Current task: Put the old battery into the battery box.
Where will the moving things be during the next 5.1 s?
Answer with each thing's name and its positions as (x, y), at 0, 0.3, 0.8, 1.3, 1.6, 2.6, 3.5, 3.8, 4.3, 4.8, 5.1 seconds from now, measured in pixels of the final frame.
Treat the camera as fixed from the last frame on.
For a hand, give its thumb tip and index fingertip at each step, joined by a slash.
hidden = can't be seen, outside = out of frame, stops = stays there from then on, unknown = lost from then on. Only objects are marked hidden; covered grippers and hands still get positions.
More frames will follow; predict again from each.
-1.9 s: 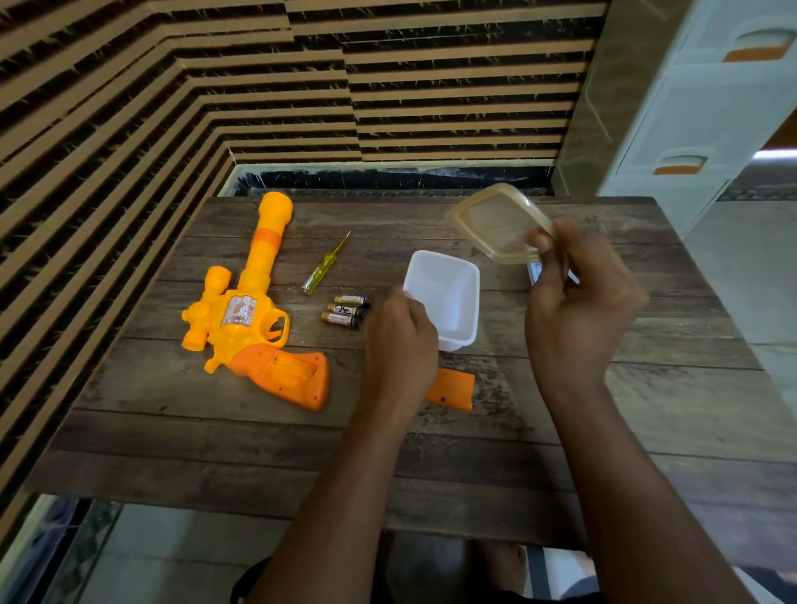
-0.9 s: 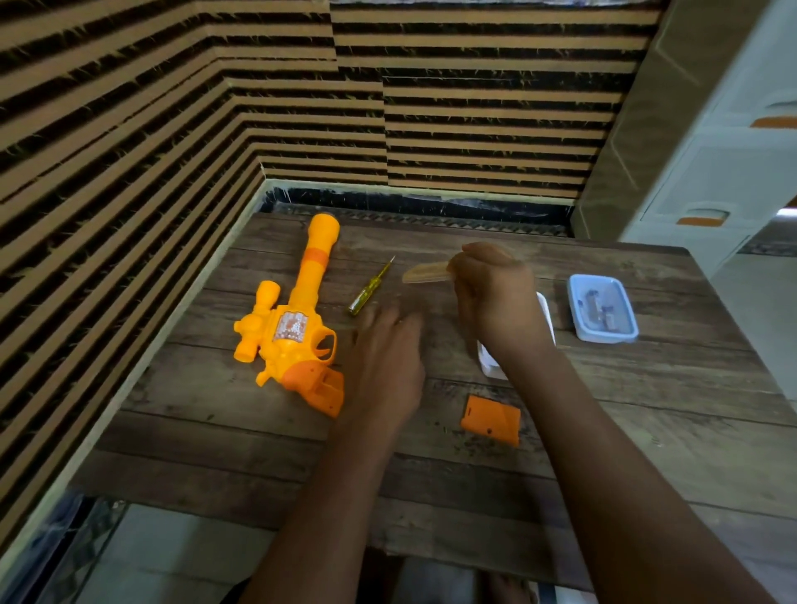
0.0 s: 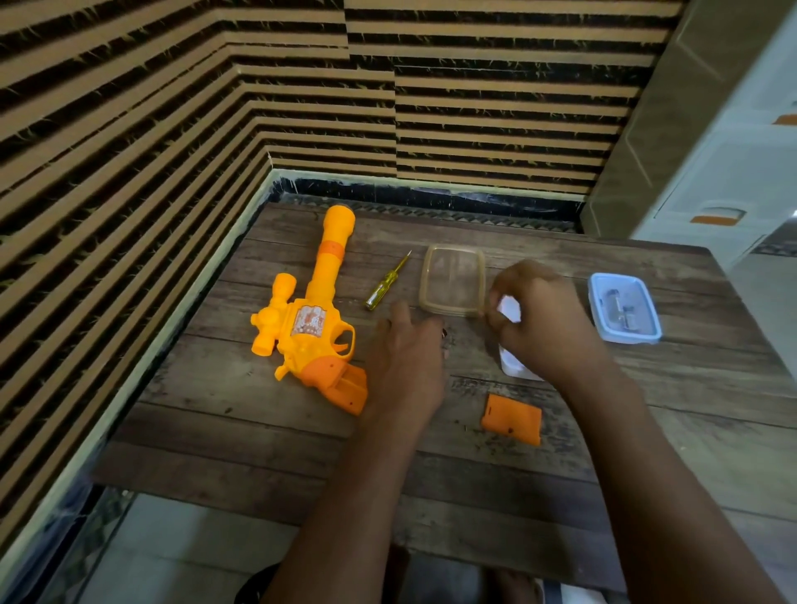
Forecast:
translucent beige lid: (453, 280) (453, 280) (453, 280) (453, 280) (453, 280) (453, 280) (454, 307) (490, 295) (529, 321) (498, 312) (530, 333)
larger white plastic box: (513, 339) (513, 339) (524, 331) (528, 334) (531, 334) (539, 336) (552, 337) (544, 328) (536, 330) (509, 321) (539, 340)
bunch of old batteries: hidden (452, 336) hidden hidden hidden (552, 363) (540, 351) (540, 351) (527, 341) (510, 344) (533, 371)
left hand: (440, 346)/(439, 323) (458, 341)/(448, 319) (468, 349)/(454, 324) (462, 346)/(461, 334) (519, 316)/(509, 310) (540, 338)/(548, 308) (482, 337)/(449, 331) (525, 314)/(479, 299) (512, 323)/(502, 304) (463, 282)/(482, 300) (495, 277)/(518, 324)
right hand: (495, 314)/(496, 311) (526, 347)/(531, 336) (558, 351)/(564, 311) (579, 348)/(578, 310) (569, 345)/(575, 318) (579, 353)/(574, 324) (595, 357)/(589, 345) (593, 342)/(578, 330) (560, 325)/(568, 332) (541, 312)/(550, 310) (583, 282)/(569, 337)

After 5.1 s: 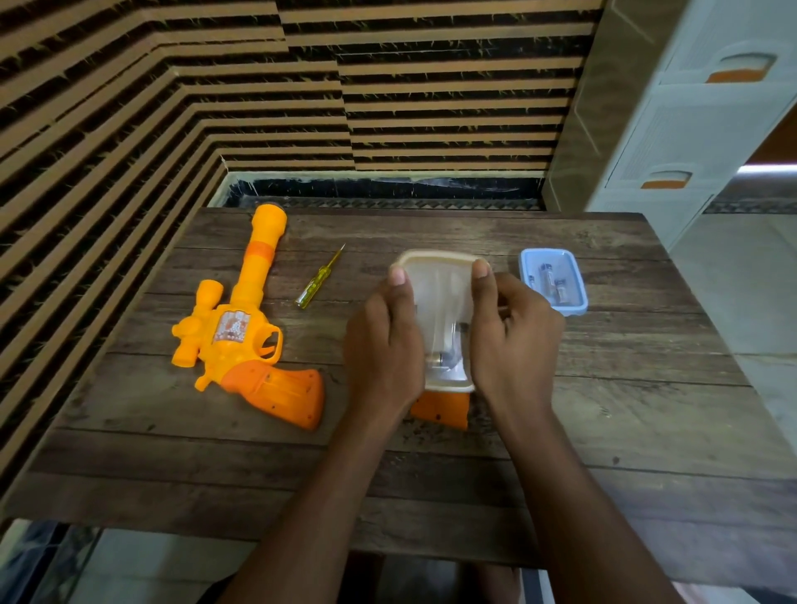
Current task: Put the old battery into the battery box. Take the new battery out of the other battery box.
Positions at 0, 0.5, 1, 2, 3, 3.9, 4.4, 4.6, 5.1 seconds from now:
translucent beige lid: (440, 318) (448, 333) (413, 315) (452, 269) (456, 262) stops
larger white plastic box: (441, 325) (448, 338) (414, 322) (453, 278) (455, 268) stops
small white plastic box: (553, 284) (553, 284) (553, 284) (553, 284) (518, 260) (368, 276) (361, 285) (357, 291) (355, 281)
translucent blue lid: (553, 279) (553, 279) (553, 279) (553, 279) (526, 247) (373, 262) (365, 271) (358, 279) (354, 265)
bunch of old batteries: (443, 356) (446, 367) (422, 355) (462, 291) (467, 286) stops
bunch of new batteries: (553, 284) (553, 284) (553, 284) (553, 284) hidden hidden hidden hidden (354, 273)
left hand: (395, 264)/(426, 310) (404, 273)/(433, 304) (353, 257)/(402, 294) (441, 311)/(426, 270) (401, 273)/(403, 258) (346, 253)/(355, 244) (329, 259)/(368, 264) (320, 267)/(369, 277) (328, 261)/(369, 274)
right hand: (485, 261)/(476, 318) (493, 254)/(487, 316) (448, 281)/(458, 338) (500, 287)/(489, 284) (524, 264)/(535, 250) (414, 283)/(399, 267) (395, 308)/(385, 283) (408, 318)/(377, 288) (408, 314)/(378, 277)

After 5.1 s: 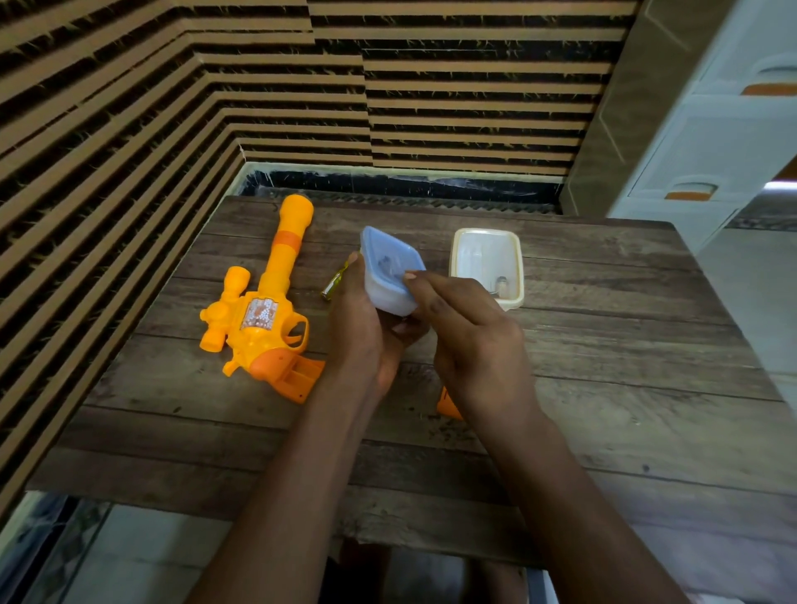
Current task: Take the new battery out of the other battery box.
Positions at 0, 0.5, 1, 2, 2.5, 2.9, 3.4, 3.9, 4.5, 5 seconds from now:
small white plastic box: (391, 276) (401, 287) (425, 303) (550, 316) (528, 306) (556, 342) (567, 353) (580, 360) stops
translucent blue lid: (394, 260) (485, 261) (566, 261) (550, 279) stops
bunch of new batteries: (392, 268) (398, 292) (425, 308) (538, 331) (587, 341) (630, 343) (637, 332) (628, 339) (551, 333) (481, 322)
left hand: (365, 255)/(406, 270) (382, 264)/(419, 280) (407, 278)/(443, 299) (559, 289)/(531, 266) (487, 277)/(514, 287) (537, 323)/(538, 315) (544, 343)/(535, 362) (563, 331)/(552, 370) (489, 306)/(492, 335) (408, 298)/(412, 323)
right hand: (448, 312)/(417, 273) (470, 289)/(454, 267) (608, 290)/(596, 266) (547, 307)/(522, 301) (589, 310)/(580, 293) (636, 315)/(640, 309) (656, 301)/(633, 303) (638, 291)/(621, 314) (546, 292)/(541, 309) (475, 282)/(472, 299)

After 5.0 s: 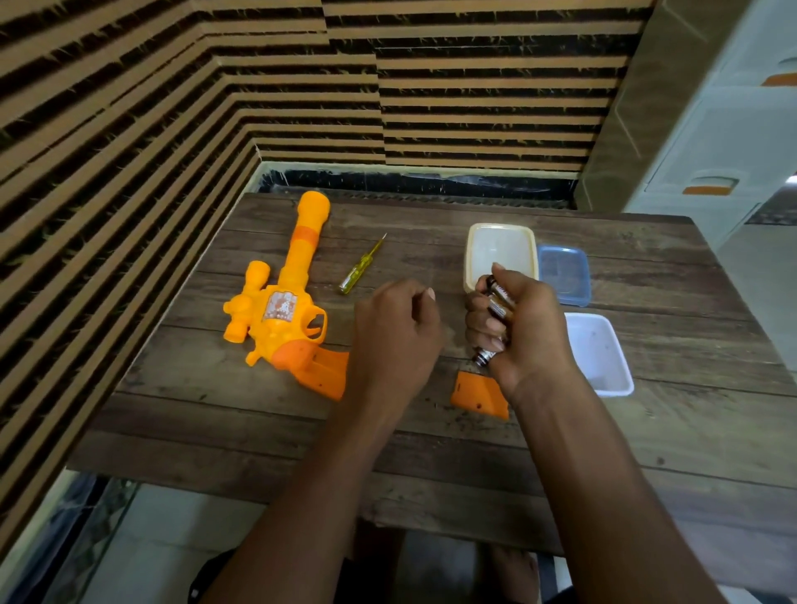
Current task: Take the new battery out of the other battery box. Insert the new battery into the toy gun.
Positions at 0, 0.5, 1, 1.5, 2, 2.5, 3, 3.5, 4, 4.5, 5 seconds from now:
orange toy gun: (285, 310) (289, 306) (289, 307) (295, 299) (301, 295) (299, 290) (296, 287) (300, 287) (301, 286) (319, 292) (327, 293)
bunch of new batteries: (494, 311) (432, 340) (420, 345) (406, 336) (395, 330) (385, 322) (403, 313) (410, 315) (417, 304) (390, 336) (373, 338)
left hand: (423, 288)/(426, 312) (315, 322)/(291, 301) (321, 328)/(238, 314) (327, 308)/(250, 311) (338, 307)/(288, 307) (335, 297)/(295, 297) (321, 296)/(299, 300) (323, 294)/(300, 299) (325, 291)/(304, 297) (354, 301)/(325, 297) (365, 299)/(330, 294)
right hand: (488, 273)/(485, 288) (431, 288)/(427, 303) (412, 315)/(411, 317) (405, 303)/(392, 302) (397, 281)/(383, 295) (359, 299)/(362, 310) (353, 316)/(370, 311) (360, 321)/(372, 313) (380, 293)/(385, 298) (434, 236)/(421, 274) (371, 261)/(383, 291)

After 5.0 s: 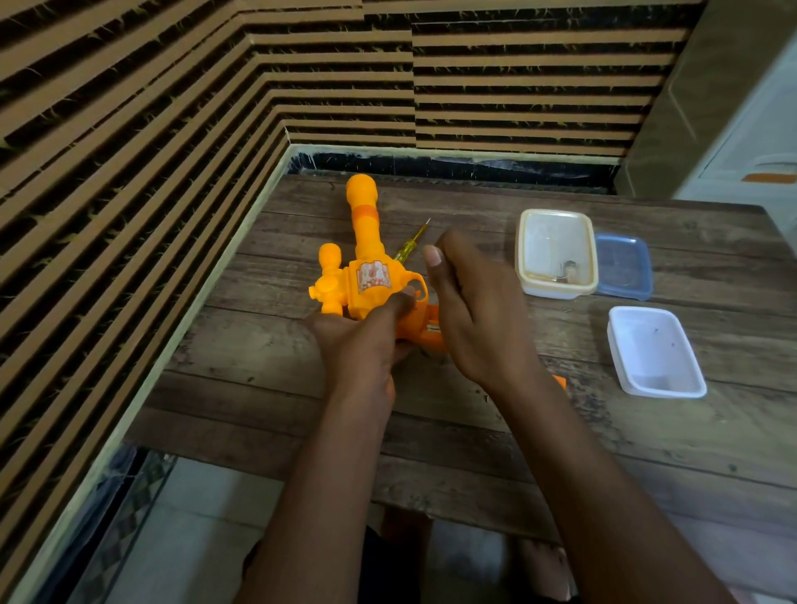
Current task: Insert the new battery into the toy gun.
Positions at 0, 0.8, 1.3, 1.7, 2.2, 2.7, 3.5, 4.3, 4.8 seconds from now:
bunch of new batteries: (433, 328) (428, 328) (439, 318) (431, 316) (429, 324) (448, 319) (438, 321) (430, 336) (428, 343)
left hand: (417, 287)/(378, 280) (407, 288)/(372, 282) (403, 287)/(375, 280) (406, 284)/(373, 274) (405, 287)/(375, 278) (403, 287)/(370, 279) (401, 286)/(370, 279) (396, 291)/(361, 283) (398, 294)/(363, 284)
right hand: (434, 247)/(445, 278) (427, 262)/(433, 281) (476, 232)/(469, 251) (434, 291)/(438, 293) (469, 256)/(471, 278) (446, 321)/(449, 318) (447, 296)/(475, 315) (455, 284)/(459, 299) (459, 280)/(444, 258)

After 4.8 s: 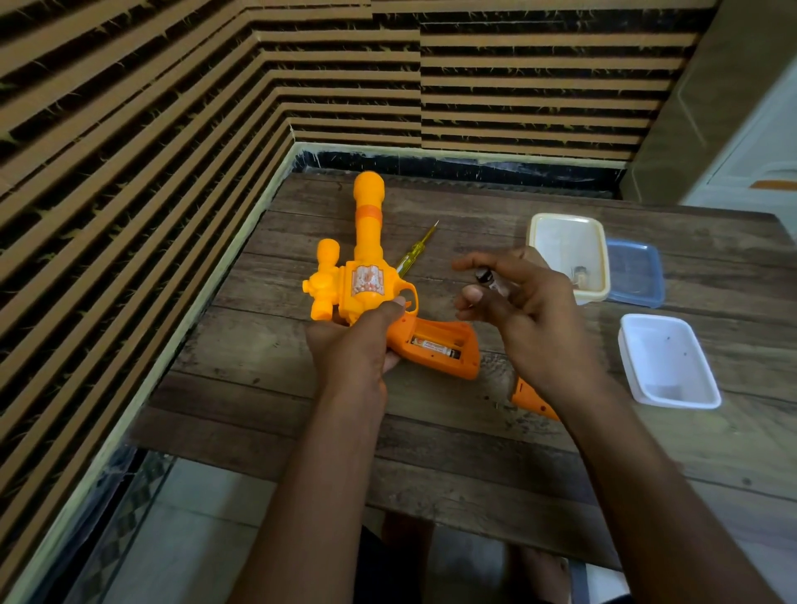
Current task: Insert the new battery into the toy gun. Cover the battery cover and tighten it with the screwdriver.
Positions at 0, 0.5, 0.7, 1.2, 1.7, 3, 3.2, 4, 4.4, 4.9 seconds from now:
bunch of new batteries: (437, 347) (437, 348) (437, 346) (429, 342) (428, 347) (440, 348) (440, 350) (426, 345) (422, 338) hidden
orange battery cover: (533, 399) (533, 399) (533, 399) (533, 399) (533, 399) (551, 377) (527, 361) (468, 359) (462, 361) (441, 373)
left hand: (408, 298)/(372, 287) (415, 296)/(378, 289) (412, 299)/(375, 290) (402, 298)/(368, 292) (402, 301)/(368, 291) (413, 308)/(381, 299) (412, 308)/(383, 301) (413, 308)/(381, 302) (411, 305)/(375, 300) (414, 302)/(377, 297)
right hand: (471, 285)/(456, 263) (431, 310)/(433, 287) (435, 322)/(420, 301) (422, 311)/(416, 303) (422, 328)/(420, 326) (546, 379)/(518, 363) (527, 351)/(505, 332) (459, 371)/(458, 336) (443, 378)/(438, 336) (431, 386)/(430, 360)

